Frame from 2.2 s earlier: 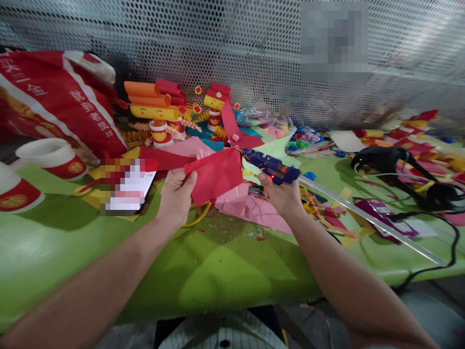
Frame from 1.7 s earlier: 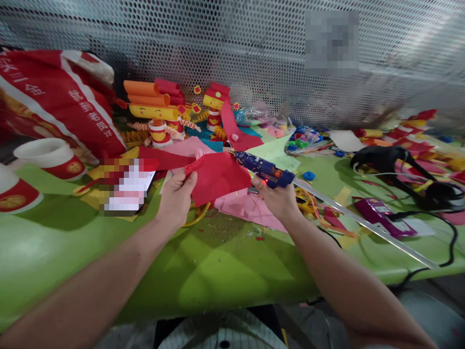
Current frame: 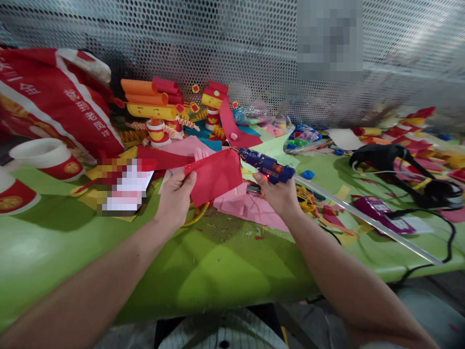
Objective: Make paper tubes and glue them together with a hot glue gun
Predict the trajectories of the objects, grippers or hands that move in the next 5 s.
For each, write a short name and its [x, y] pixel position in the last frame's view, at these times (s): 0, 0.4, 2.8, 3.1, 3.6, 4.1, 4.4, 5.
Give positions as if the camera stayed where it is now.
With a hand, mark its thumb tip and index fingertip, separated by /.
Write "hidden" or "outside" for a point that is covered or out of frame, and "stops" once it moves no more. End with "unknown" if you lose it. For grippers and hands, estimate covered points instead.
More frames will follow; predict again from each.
red paper sheet: [214, 175] [215, 176] [217, 177] [214, 174] [220, 180] [222, 183] [225, 183] [222, 184]
blue hot glue gun: [267, 167] [266, 167] [293, 171] [301, 170] stops
left hand: [199, 173]/[201, 168] [199, 173]/[202, 168] [196, 175]/[196, 169] [191, 175]/[191, 166] [207, 182]/[209, 180] [209, 185]/[213, 182] [209, 184]/[214, 180] [212, 187]/[215, 181]
right hand: [250, 173]/[256, 180] [249, 175]/[255, 180] [294, 160]/[294, 163] [225, 208]/[222, 196] [236, 184]/[235, 188] [235, 185]/[237, 191] [236, 183]/[238, 181] [224, 194]/[220, 188]

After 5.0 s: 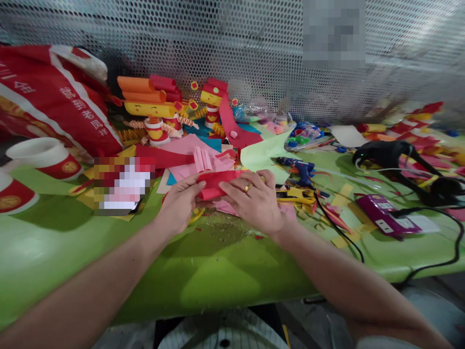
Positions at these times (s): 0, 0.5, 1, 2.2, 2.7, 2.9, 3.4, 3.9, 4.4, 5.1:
red paper sheet: [220, 183] [218, 185] [219, 186] [221, 191] [229, 182] [228, 185] [233, 191] [233, 190] [231, 190] [225, 176]
left hand: [209, 185]/[213, 179] [212, 190]/[219, 180] [213, 191]/[220, 177] [209, 196]/[223, 186] [200, 194]/[217, 183] [202, 196]/[219, 185] [200, 202]/[226, 198] [200, 196]/[226, 200] [201, 197]/[224, 199] [204, 173]/[199, 188]
right hand: [222, 193]/[219, 187] [225, 188]/[224, 186] [226, 186]/[227, 187] [224, 190]/[228, 187] [255, 168]/[253, 173] [250, 178]/[251, 178] [252, 180]/[250, 180] [257, 168]/[251, 179] [250, 180]/[250, 181] [245, 172]/[247, 174]

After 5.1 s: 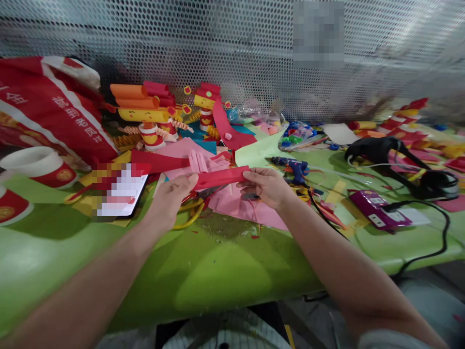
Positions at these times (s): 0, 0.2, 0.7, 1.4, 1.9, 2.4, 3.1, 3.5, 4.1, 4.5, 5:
red paper sheet: [219, 178] [218, 179] [215, 179] [211, 179] [211, 180] [211, 181] [211, 181] [211, 181] [211, 181] [213, 181] [209, 181]
left hand: [198, 177]/[194, 191] [202, 179]/[194, 187] [199, 178]/[191, 184] [203, 184]/[199, 181] [205, 184]/[199, 182] [207, 185]/[202, 183] [206, 185]/[203, 184] [207, 185]/[202, 184] [206, 184]/[199, 181] [207, 186]/[204, 184] [205, 184]/[200, 181]
right hand: [238, 174]/[241, 176] [238, 175]/[238, 178] [237, 176]/[238, 178] [237, 176]/[238, 179] [237, 176]/[239, 179] [232, 181]/[232, 180] [232, 183]/[230, 181] [233, 180]/[229, 181] [241, 171]/[235, 178] [236, 180]/[238, 182] [241, 168]/[235, 182]

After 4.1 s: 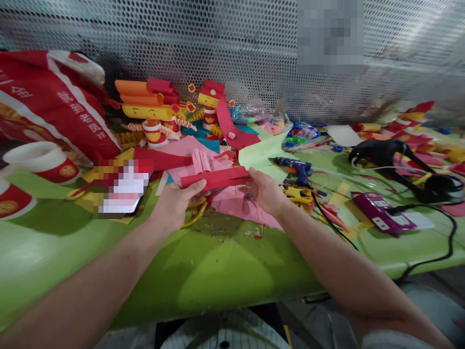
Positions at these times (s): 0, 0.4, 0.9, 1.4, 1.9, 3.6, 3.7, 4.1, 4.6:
red paper sheet: [215, 179] [217, 180] [213, 180] [215, 180] [215, 179] [202, 166] stops
blue hot glue gun: [298, 169] [298, 169] [298, 169] [298, 169] [298, 169] hidden [300, 143] [240, 178] [233, 182]
left hand: [210, 182]/[203, 179] [211, 185]/[207, 183] [209, 183]/[204, 179] [206, 180]/[204, 180] [211, 186]/[209, 184] [194, 178]/[191, 178] [194, 178]/[192, 177] [192, 177]/[191, 182] [195, 179]/[196, 181]
right hand: [246, 170]/[239, 177] [241, 179]/[242, 181] [246, 167]/[239, 181] [238, 179]/[242, 183] [238, 178]/[242, 182] unknown

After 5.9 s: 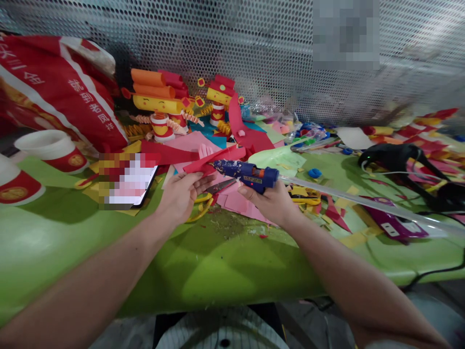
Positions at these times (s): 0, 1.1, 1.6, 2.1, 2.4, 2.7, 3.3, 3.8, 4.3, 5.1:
red paper sheet: [212, 159] [208, 160] [208, 160] [208, 159] [208, 159] [209, 159] [209, 157] [213, 158] [224, 170] [224, 183]
blue hot glue gun: [248, 174] [259, 168] [266, 164] [271, 160] [273, 159] [273, 159] [277, 158] [296, 149] [301, 163] [305, 173]
left hand: [204, 173]/[204, 175] [202, 173]/[203, 173] [202, 172]/[199, 177] [201, 171]/[197, 175] [200, 170]/[198, 175] [200, 170]/[197, 174] [200, 169]/[197, 174] [201, 171]/[198, 174] [213, 178]/[212, 177] [223, 191]/[226, 190]
right hand: [235, 187]/[240, 187] [246, 179]/[252, 185] [252, 176]/[259, 185] [256, 171]/[268, 185] [258, 169]/[269, 183] [258, 169]/[269, 184] [260, 167]/[271, 179] [280, 154]/[283, 170] [296, 156]/[295, 169] [236, 191]/[224, 179]

